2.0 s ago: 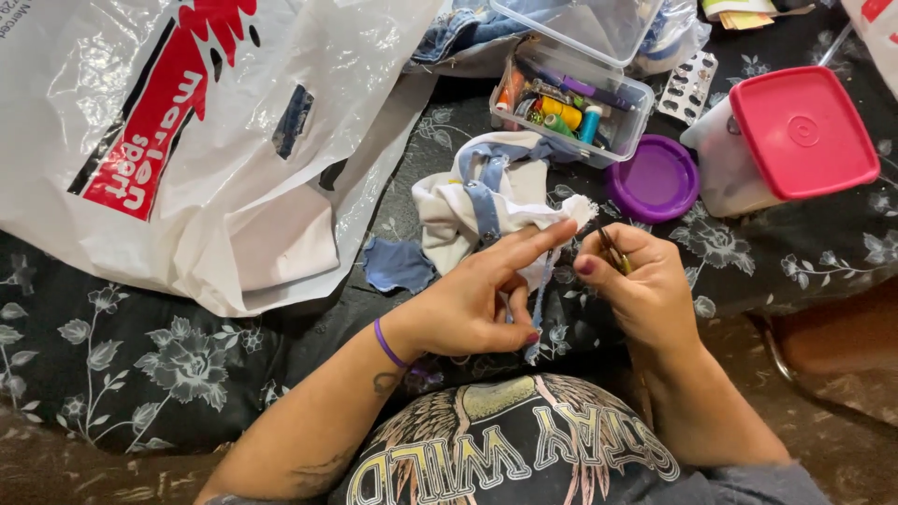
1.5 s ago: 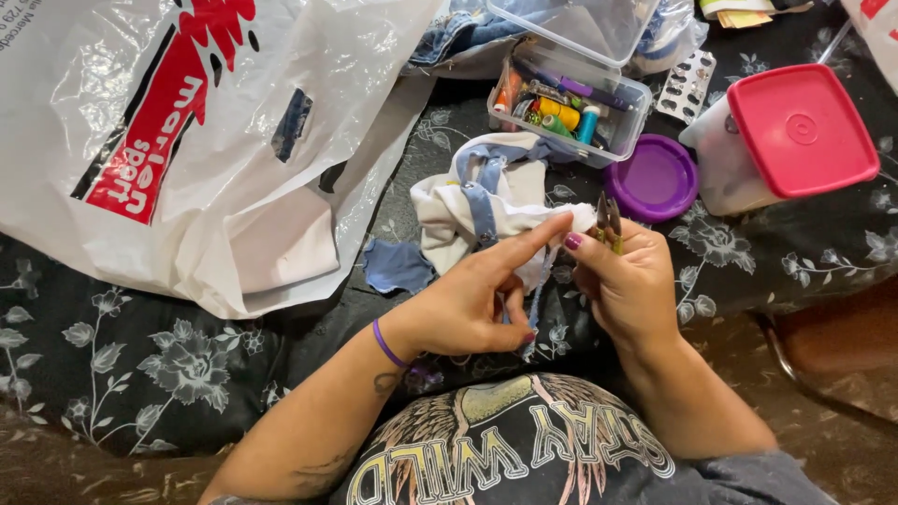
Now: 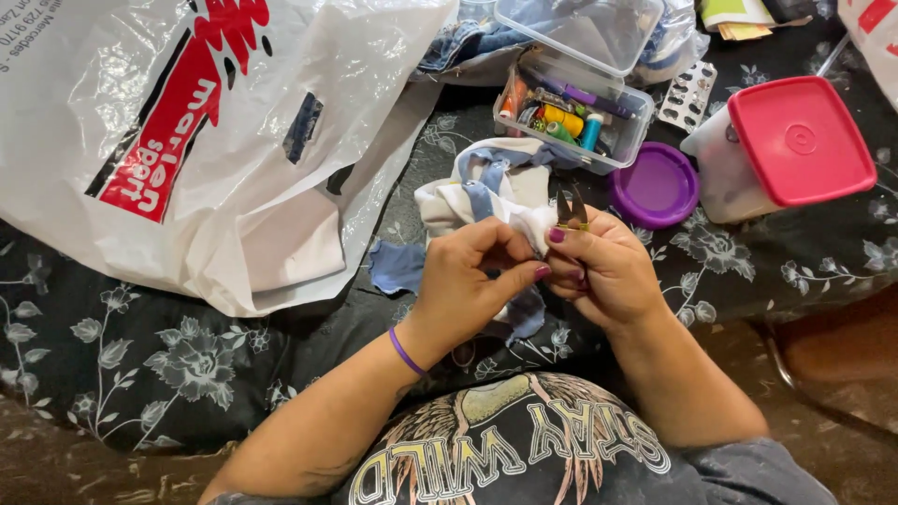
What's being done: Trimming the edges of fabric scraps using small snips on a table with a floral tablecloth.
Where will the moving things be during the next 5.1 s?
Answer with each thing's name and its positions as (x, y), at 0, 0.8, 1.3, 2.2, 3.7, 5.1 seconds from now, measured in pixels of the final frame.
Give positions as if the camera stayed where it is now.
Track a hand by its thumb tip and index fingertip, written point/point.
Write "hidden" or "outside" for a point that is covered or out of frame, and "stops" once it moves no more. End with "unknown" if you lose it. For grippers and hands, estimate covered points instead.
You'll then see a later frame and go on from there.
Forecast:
small metal thread snips: (571, 215) (593, 207) (605, 237) (555, 271) stops
left hand: (543, 269)/(519, 258) (537, 274)/(553, 253) (541, 282)/(553, 237) (538, 276)/(557, 232) (540, 282)/(563, 225) (540, 285)/(565, 223)
right hand: (549, 234)/(569, 242) (570, 226)/(591, 228) (626, 202)/(571, 236) (572, 274)/(572, 278) (576, 271)/(576, 284) (578, 268)/(579, 284)

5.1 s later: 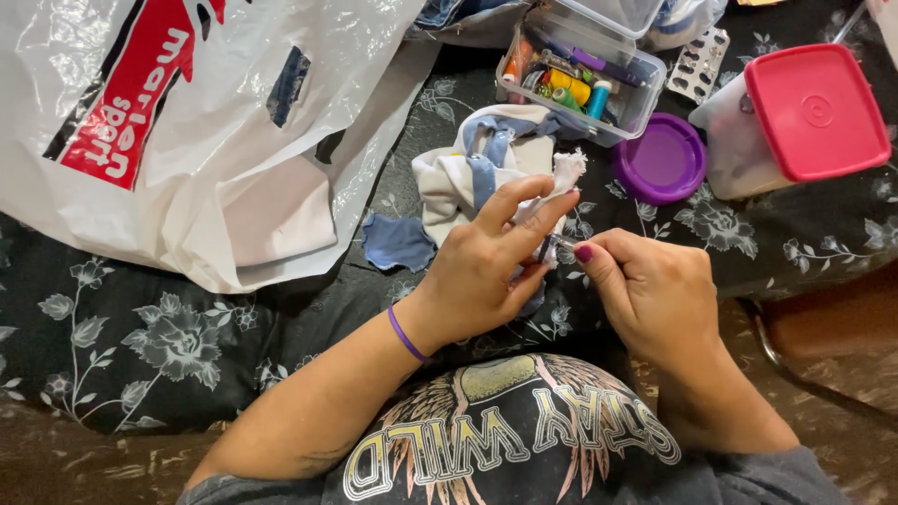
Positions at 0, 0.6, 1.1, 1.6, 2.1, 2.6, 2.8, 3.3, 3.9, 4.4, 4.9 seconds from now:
small metal thread snips: (567, 244) (561, 247) (559, 244) (558, 245) (560, 246) (603, 245) (601, 219) (614, 195) (580, 250) (574, 247) (573, 245)
left hand: (546, 261)/(577, 195) (546, 268)/(577, 200) (543, 270)/(580, 196) (540, 268)/(578, 189) (536, 275)/(578, 192) (536, 288)/(576, 194) (539, 295)/(580, 196) (538, 287)/(564, 223) (528, 282)/(577, 216) stops
right hand: (587, 245)/(586, 261) (578, 249)/(581, 264) (576, 245)/(584, 260) (577, 248)/(581, 262) (577, 247)/(581, 263) (560, 252)/(567, 237) (554, 228)/(561, 226) (575, 211)/(578, 208) (594, 252)/(609, 285) (589, 245)/(596, 284) (589, 241)/(609, 285)

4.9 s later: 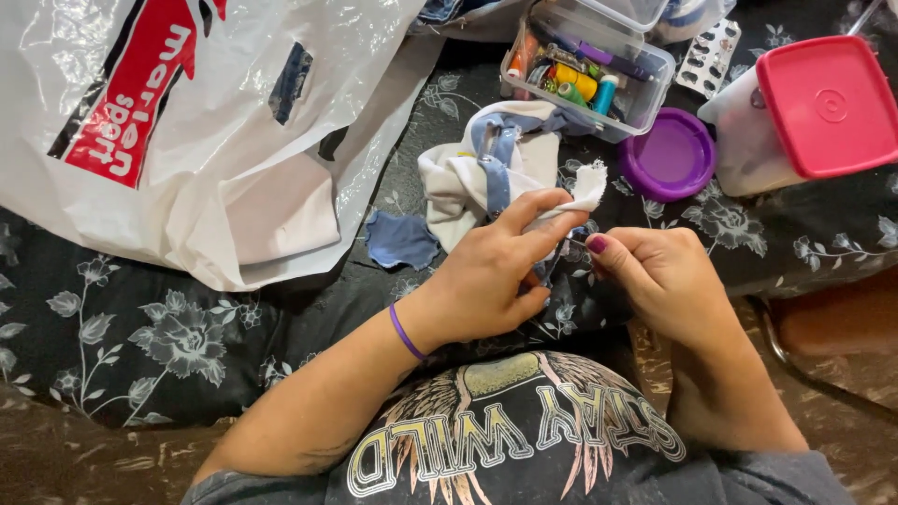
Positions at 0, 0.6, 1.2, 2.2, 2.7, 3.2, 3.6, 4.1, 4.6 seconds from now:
left hand: (536, 285)/(585, 213) (536, 285)/(586, 207) (533, 284)/(585, 211) (532, 281)/(587, 209) (531, 285)/(587, 207) (532, 284)/(588, 205) (535, 287)/(589, 207) (555, 256)/(577, 208) (554, 253)/(574, 215)
right hand: (595, 238)/(616, 283) (596, 242)/(609, 286) (591, 238)/(606, 281) (587, 244)/(603, 275) (583, 243)/(602, 268) (590, 244)/(604, 269) (589, 242)/(616, 276) (588, 249)/(619, 284) (598, 252)/(611, 287)

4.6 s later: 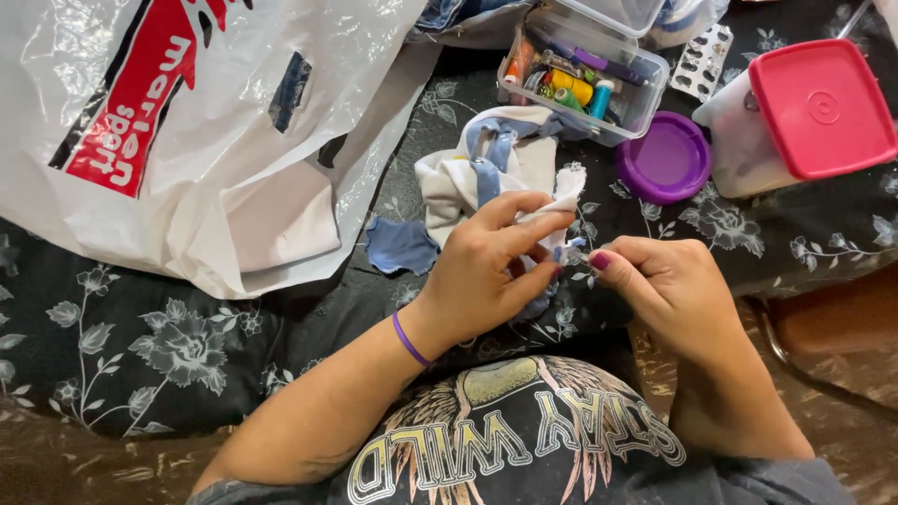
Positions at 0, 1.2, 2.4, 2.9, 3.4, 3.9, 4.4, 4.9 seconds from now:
small metal thread snips: (582, 257) (563, 250) (562, 256) (568, 255) (564, 252) (567, 256) stops
left hand: (552, 258)/(572, 220) (539, 264)/(574, 204) (536, 271)/(570, 194) stops
right hand: (596, 256)/(609, 291) (577, 250)/(589, 272) (575, 256)/(596, 276) (582, 258)/(598, 275) (577, 253)/(594, 274) (581, 258)/(595, 271) stops

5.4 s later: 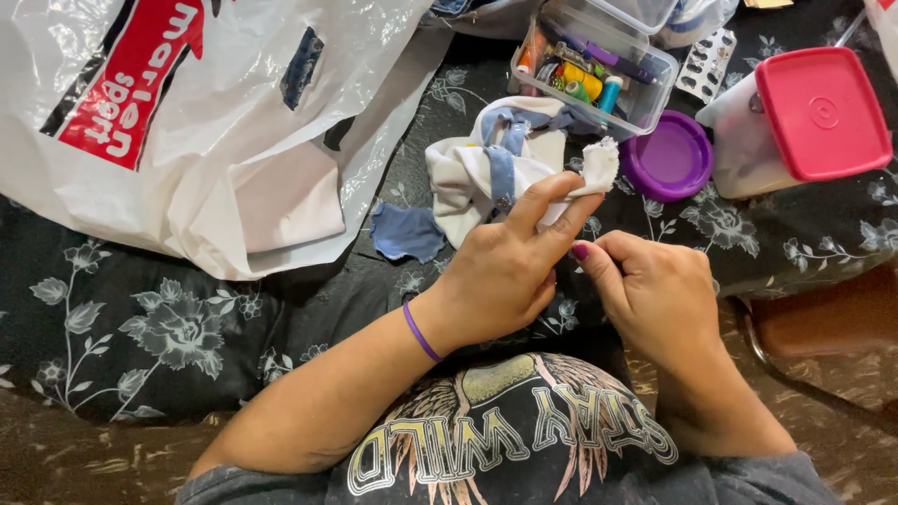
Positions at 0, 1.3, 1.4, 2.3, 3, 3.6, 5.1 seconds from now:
small metal thread snips: hidden (604, 245) (603, 244) (589, 262) (567, 349) (794, 129) (662, 188)
white garment with blue trim: (500, 163) (500, 161) (499, 159) (510, 165) (500, 190) (520, 195) (517, 195)
frayed blue fabric scrap: hidden hidden hidden (533, 290) (534, 302) (725, 142) (732, 140)
left hand: (544, 275)/(596, 192) (549, 263)/(589, 182) (552, 262)/(586, 184) (543, 211)/(548, 204) (436, 149)/(413, 187) (495, 149)/(475, 152) (465, 133)/(461, 130)
right hand: (584, 248)/(603, 272) (566, 247)/(565, 234) (564, 244)/(566, 241) (561, 265)/(558, 275) (547, 350)/(547, 369) (768, 112)/(771, 87) (625, 196)/(620, 176)

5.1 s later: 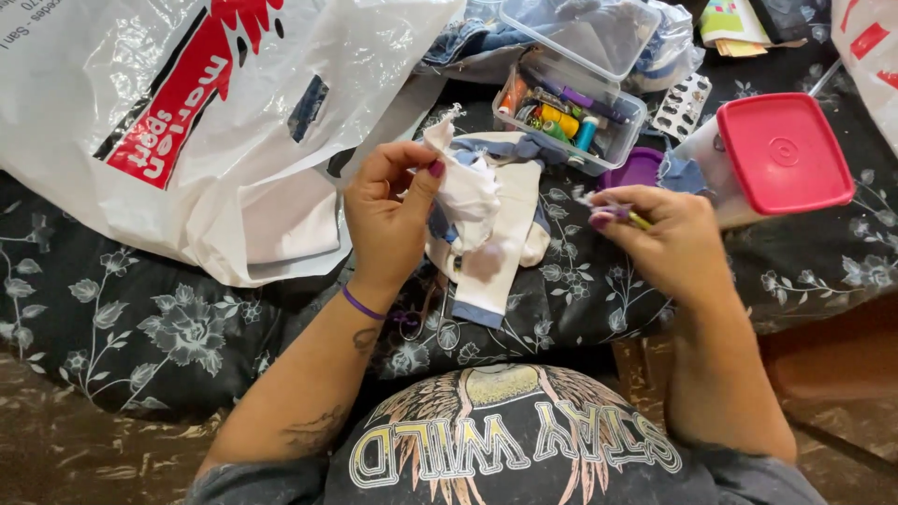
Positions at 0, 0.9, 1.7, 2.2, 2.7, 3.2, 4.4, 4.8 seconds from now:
small metal thread snips: (627, 216) (724, 175) (546, 177) (719, 152) (559, 217) (575, 185) (556, 205) (558, 228)
white garment with blue trim: (484, 217) (483, 217) (491, 219) (487, 218) (493, 220) (494, 222) (489, 193) (487, 188)
left hand: (438, 162)/(434, 160) (430, 154)/(426, 154) (466, 173)/(460, 174) (458, 169)/(455, 171) (473, 177)/(468, 178) (482, 192)/(477, 192) (502, 216)/(515, 221) (505, 222)/(515, 227)
right hand: (593, 223)/(590, 205) (673, 177)/(682, 179) (510, 186)/(515, 194) (674, 152)/(675, 150) (524, 226)/(524, 192) (529, 191)/(534, 189) (517, 205)/(521, 213) (507, 253)/(527, 226)

